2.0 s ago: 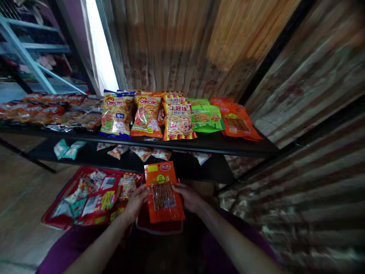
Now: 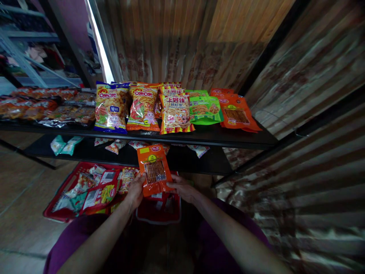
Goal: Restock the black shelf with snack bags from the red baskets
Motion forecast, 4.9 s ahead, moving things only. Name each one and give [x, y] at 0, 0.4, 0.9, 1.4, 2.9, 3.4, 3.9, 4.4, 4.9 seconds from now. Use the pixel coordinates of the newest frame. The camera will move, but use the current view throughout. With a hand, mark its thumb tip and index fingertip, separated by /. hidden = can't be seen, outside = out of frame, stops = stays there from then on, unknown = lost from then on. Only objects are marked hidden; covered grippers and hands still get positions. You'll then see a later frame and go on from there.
orange snack stick packet: [155, 170] [155, 171] [158, 173] [161, 178] [159, 178] [157, 179] [161, 176] stops
left hand: [149, 173]/[149, 171] [150, 174]/[150, 172] [159, 182]/[160, 175] [147, 171]/[144, 167] [149, 175]/[148, 171] [147, 174]/[146, 173] [152, 187]/[152, 182] [156, 189]/[156, 181] [156, 190]/[157, 179]
right hand: [165, 184]/[163, 177] [166, 182]/[164, 174] [160, 189]/[159, 172] [167, 180]/[165, 179] [168, 174]/[164, 173] [165, 183]/[163, 179] [169, 181]/[167, 176] [167, 189]/[165, 176] [168, 192]/[164, 179]

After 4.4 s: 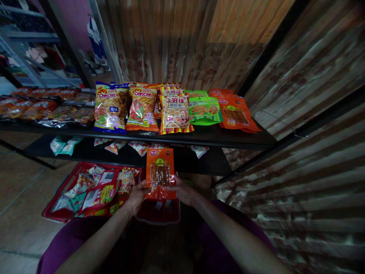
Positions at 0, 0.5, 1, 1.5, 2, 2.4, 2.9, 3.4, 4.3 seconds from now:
orange snack stick packet: [160, 174] [160, 174] [160, 175] [161, 176] [161, 175] [160, 175] [160, 174] [149, 172] [153, 172]
left hand: [155, 189]/[155, 181] [155, 190]/[156, 179] [155, 191]/[156, 183] [156, 193]/[157, 182] [156, 193]/[157, 179] [156, 194]/[156, 180] [155, 190]/[155, 177] [156, 183]/[143, 171] [155, 182]/[147, 170]
right hand: [166, 189]/[164, 176] [167, 192]/[163, 179] [167, 193]/[164, 181] [168, 193]/[164, 182] [168, 192]/[165, 182] [169, 187]/[167, 182] [168, 186]/[166, 181] [166, 189]/[162, 193] [167, 188]/[160, 181]

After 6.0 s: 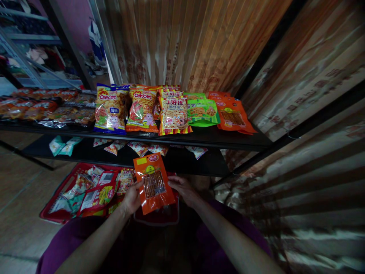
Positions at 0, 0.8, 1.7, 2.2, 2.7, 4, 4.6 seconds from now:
orange snack stick packet: [153, 183] [153, 181] [161, 178] [160, 178] [168, 195] [241, 114] [239, 115]
left hand: [147, 181]/[151, 176] [148, 178]/[153, 174] [155, 192]/[152, 184] [154, 194]/[152, 186] [165, 213]/[162, 192] [229, 124]/[232, 120] [234, 126]/[230, 127]
right hand: [167, 182]/[166, 179] [161, 192]/[159, 178] [168, 186]/[166, 182] [166, 194]/[163, 185] [181, 209]/[176, 207] [251, 122]/[246, 120] [250, 123]/[251, 118]

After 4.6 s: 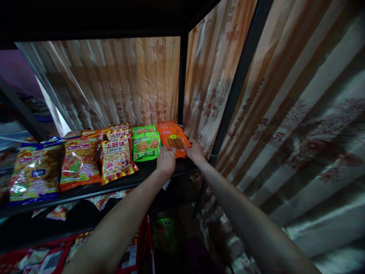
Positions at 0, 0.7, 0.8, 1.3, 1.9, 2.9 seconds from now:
left hand: [170, 154]/[170, 155] [182, 158]/[177, 152] [183, 157]/[177, 151] [180, 153]/[171, 146] stops

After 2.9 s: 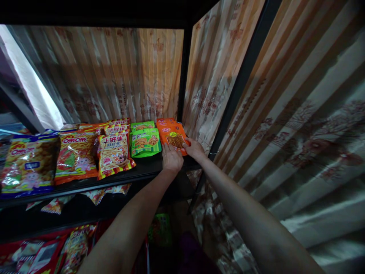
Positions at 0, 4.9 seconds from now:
left hand: [178, 151]/[171, 144] outside/[93, 271]
right hand: [184, 143]/[185, 139] [120, 239]/[121, 238]

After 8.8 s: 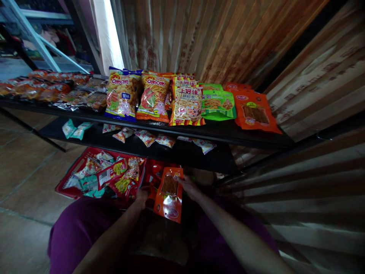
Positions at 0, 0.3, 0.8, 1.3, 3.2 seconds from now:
orange snack stick packet: [170, 194] [177, 196] [175, 191] [168, 190] [163, 187]
right hand: [175, 177]/[173, 176] [179, 181]/[176, 182] [176, 181]/[175, 184] [175, 177]/[173, 176] [175, 185]/[174, 188]

